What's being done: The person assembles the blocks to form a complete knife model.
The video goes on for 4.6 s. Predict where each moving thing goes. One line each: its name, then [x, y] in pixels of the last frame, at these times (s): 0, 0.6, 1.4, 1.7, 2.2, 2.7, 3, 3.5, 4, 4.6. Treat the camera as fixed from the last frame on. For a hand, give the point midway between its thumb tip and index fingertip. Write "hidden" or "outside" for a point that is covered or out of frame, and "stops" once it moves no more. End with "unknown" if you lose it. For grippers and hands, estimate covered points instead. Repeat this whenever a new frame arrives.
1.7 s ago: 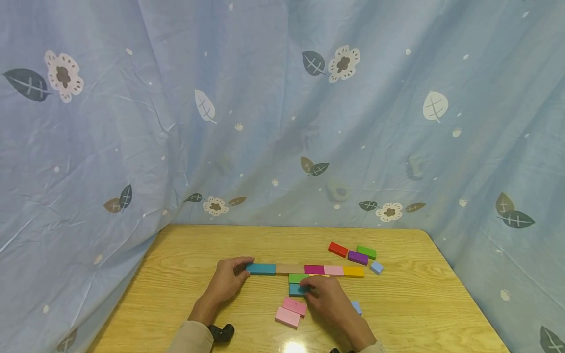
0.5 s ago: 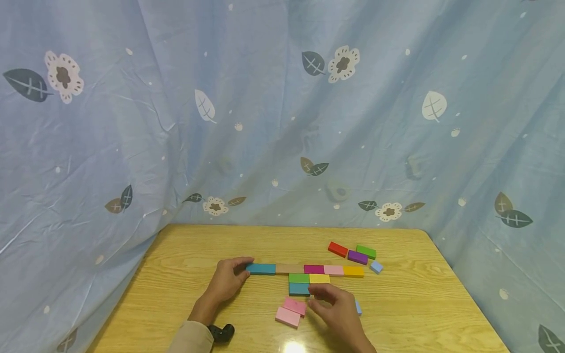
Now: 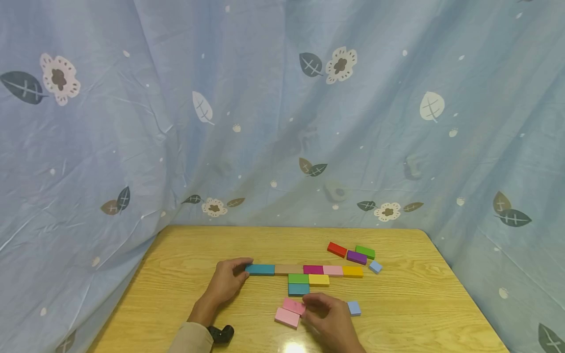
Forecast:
bright pink rectangular block: [294, 306] [294, 307] [327, 292] [324, 294] [322, 293] stops
right hand: [303, 310] [301, 311] [335, 293] [332, 295] [329, 296] [327, 294] [327, 295] [326, 294] [323, 294] [299, 316]

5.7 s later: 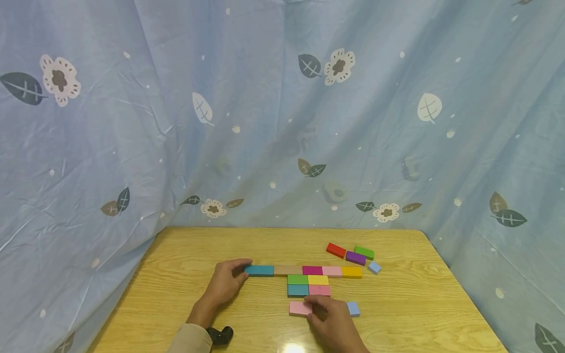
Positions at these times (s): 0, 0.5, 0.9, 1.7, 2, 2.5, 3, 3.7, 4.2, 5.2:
right hand: [307, 311] [303, 311] [301, 306] [301, 304] [300, 304] [333, 280] [377, 248] [373, 251] [375, 252] [379, 251]

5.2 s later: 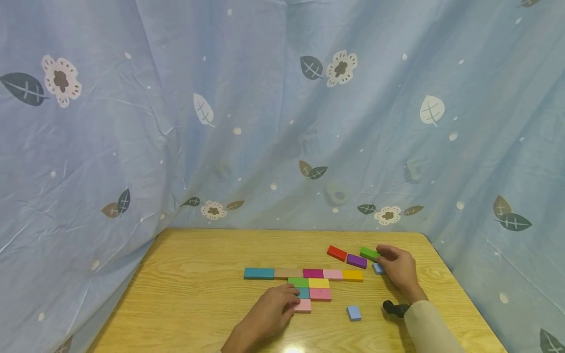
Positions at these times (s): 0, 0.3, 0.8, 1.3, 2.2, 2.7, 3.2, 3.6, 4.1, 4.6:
green rectangular block: [370, 254] [382, 257] [369, 282] [339, 295] [324, 306] stops
right hand: [381, 254] [393, 257] [380, 281] [348, 294] [331, 303] [330, 306] [328, 306] [328, 305] [345, 284] [360, 266]

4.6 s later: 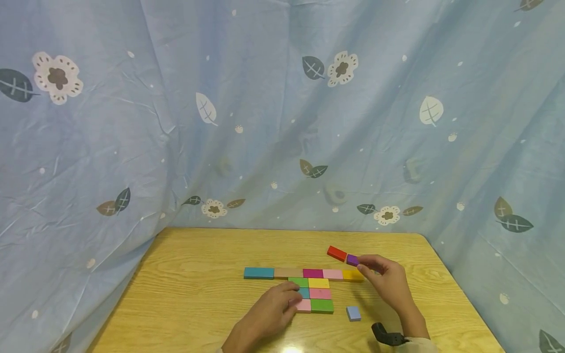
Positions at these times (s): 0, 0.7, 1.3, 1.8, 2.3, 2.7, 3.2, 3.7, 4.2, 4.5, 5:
purple rectangular block: [354, 260] [354, 260] [357, 261] [359, 259] [347, 272] [343, 278] [339, 282] stops
left hand: [302, 305] [316, 305] stops
right hand: [360, 265] [365, 256] [364, 260] [368, 260] [355, 273] [351, 278] [347, 281] [345, 284] [344, 285] [343, 285] [344, 275]

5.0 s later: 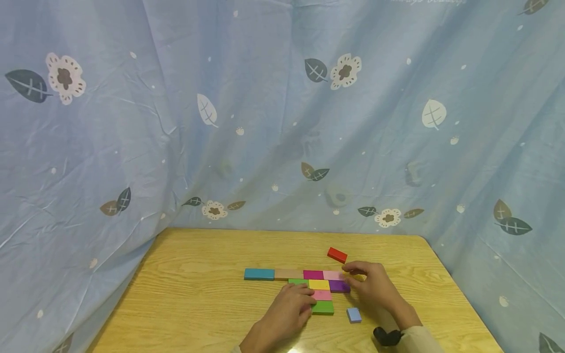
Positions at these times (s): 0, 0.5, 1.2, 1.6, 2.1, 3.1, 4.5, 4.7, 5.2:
red rectangular block: [337, 255] [337, 255] [337, 255] [340, 253] [349, 274] [343, 295] stops
right hand: [345, 277] [348, 253] [346, 257] [349, 255] [358, 274] [352, 296] [349, 296] [352, 294] [359, 307]

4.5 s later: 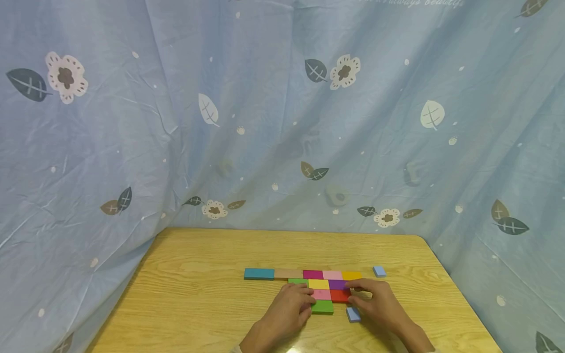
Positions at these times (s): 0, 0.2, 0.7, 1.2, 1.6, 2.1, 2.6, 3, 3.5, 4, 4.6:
small light blue square block: [353, 314] [353, 314] [353, 314] [353, 314] [353, 314] [364, 285] [356, 285] stops
right hand: [348, 295] [351, 293] [358, 306] [356, 313] [358, 314] [367, 286] [360, 285] [358, 286] [357, 287] [358, 283] [387, 263]

